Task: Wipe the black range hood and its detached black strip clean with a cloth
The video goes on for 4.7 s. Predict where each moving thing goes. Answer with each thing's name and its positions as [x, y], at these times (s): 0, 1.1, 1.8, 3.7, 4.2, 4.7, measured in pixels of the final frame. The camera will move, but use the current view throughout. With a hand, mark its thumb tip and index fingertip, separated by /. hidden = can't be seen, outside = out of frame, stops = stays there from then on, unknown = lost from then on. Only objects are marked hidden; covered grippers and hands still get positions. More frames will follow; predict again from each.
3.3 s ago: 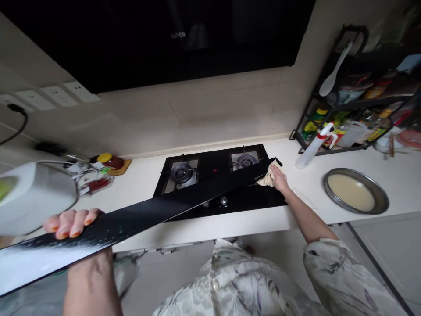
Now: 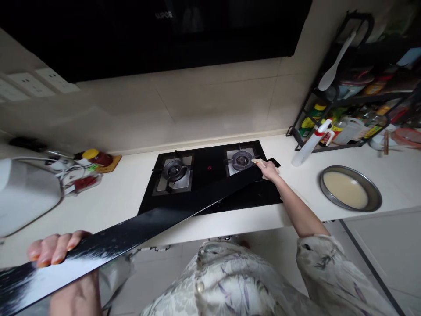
long glossy black strip: [155, 222] [143, 230] [144, 228] hidden [147, 229] [179, 211]
beige wiping cloth: [258, 163] [229, 183] [238, 179] [255, 162] [258, 164] [261, 165]
left hand: outside/[32, 255] [40, 255]/[54, 257] [38, 259]/[48, 264] unknown
right hand: [258, 163]/[259, 166] [233, 183]/[238, 182] [237, 183]/[242, 182] [249, 167]/[252, 163] unknown

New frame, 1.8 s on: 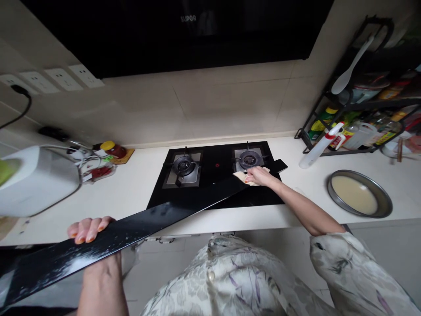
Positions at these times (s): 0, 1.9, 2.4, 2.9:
long glossy black strip: [157, 217] hidden [158, 218] [188, 204]
beige wiping cloth: [245, 177] [262, 162] [265, 164] [268, 166]
right hand: [244, 181]/[249, 181] [256, 166]/[259, 163] unknown

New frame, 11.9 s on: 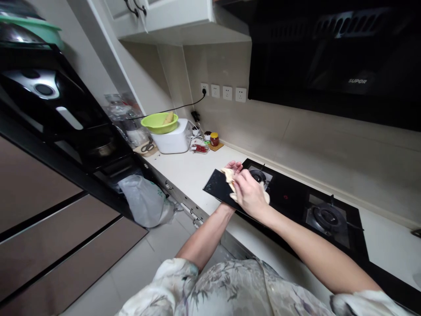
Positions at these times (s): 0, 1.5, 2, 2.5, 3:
beige wiping cloth: [232, 180] [267, 207] stops
left hand: [234, 169]/[232, 164] [239, 171]/[239, 169] stops
right hand: [231, 182]/[230, 181] [248, 185]/[254, 193] [247, 188]/[254, 193] [247, 187]/[252, 192] [254, 189]/[254, 195]

